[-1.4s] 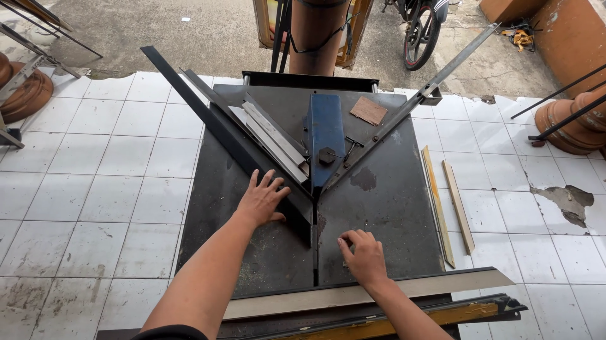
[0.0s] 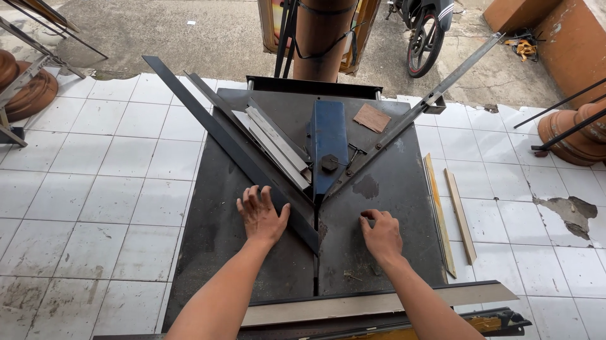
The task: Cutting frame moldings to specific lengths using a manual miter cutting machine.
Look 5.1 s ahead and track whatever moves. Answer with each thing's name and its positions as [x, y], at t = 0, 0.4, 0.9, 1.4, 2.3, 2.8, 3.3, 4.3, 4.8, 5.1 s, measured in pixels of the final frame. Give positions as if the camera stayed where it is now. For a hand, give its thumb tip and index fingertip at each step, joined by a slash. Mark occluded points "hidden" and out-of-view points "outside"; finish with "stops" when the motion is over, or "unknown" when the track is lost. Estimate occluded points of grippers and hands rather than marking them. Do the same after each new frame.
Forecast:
long black frame molding: [233, 154] [237, 142] [234, 137] [233, 136] [234, 131] [238, 111] [232, 135] [236, 127] [238, 111] [235, 131]
dark metal sliding table of the miter cutter: [314, 198] [316, 198] [316, 198] [315, 197] [315, 193] [316, 166] [316, 198] [317, 188] [316, 168] [316, 193]
left hand: [286, 203]/[270, 191] [287, 189]/[258, 175] [291, 193]/[267, 169] [291, 196]/[266, 170] [291, 189]/[267, 164] [293, 164]/[269, 142] [291, 195]/[267, 170] [293, 185]/[269, 161] [294, 166]/[270, 145] [293, 189]/[268, 165]
right hand: [364, 219]/[365, 216] [366, 216]/[380, 199] [363, 217]/[379, 197] [363, 217]/[379, 197] [363, 214]/[379, 195] [361, 187]/[376, 170] [364, 219]/[380, 198] [363, 209]/[380, 190] [361, 190]/[376, 173] [362, 213]/[378, 193]

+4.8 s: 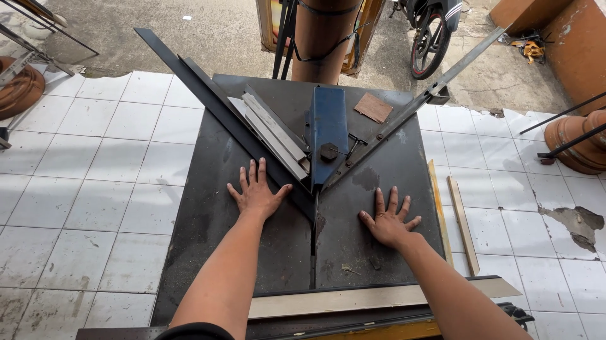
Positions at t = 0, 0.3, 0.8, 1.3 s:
long black frame molding: [227, 124] [223, 146] [222, 155] [217, 161]
dark metal sliding table of the miter cutter: [313, 186] [313, 213] stops
left hand: [288, 185]/[263, 160] [287, 211]/[260, 183] [278, 232]/[287, 211] [270, 222]/[274, 223]
right hand: [361, 211]/[379, 190] [363, 236]/[381, 213] stops

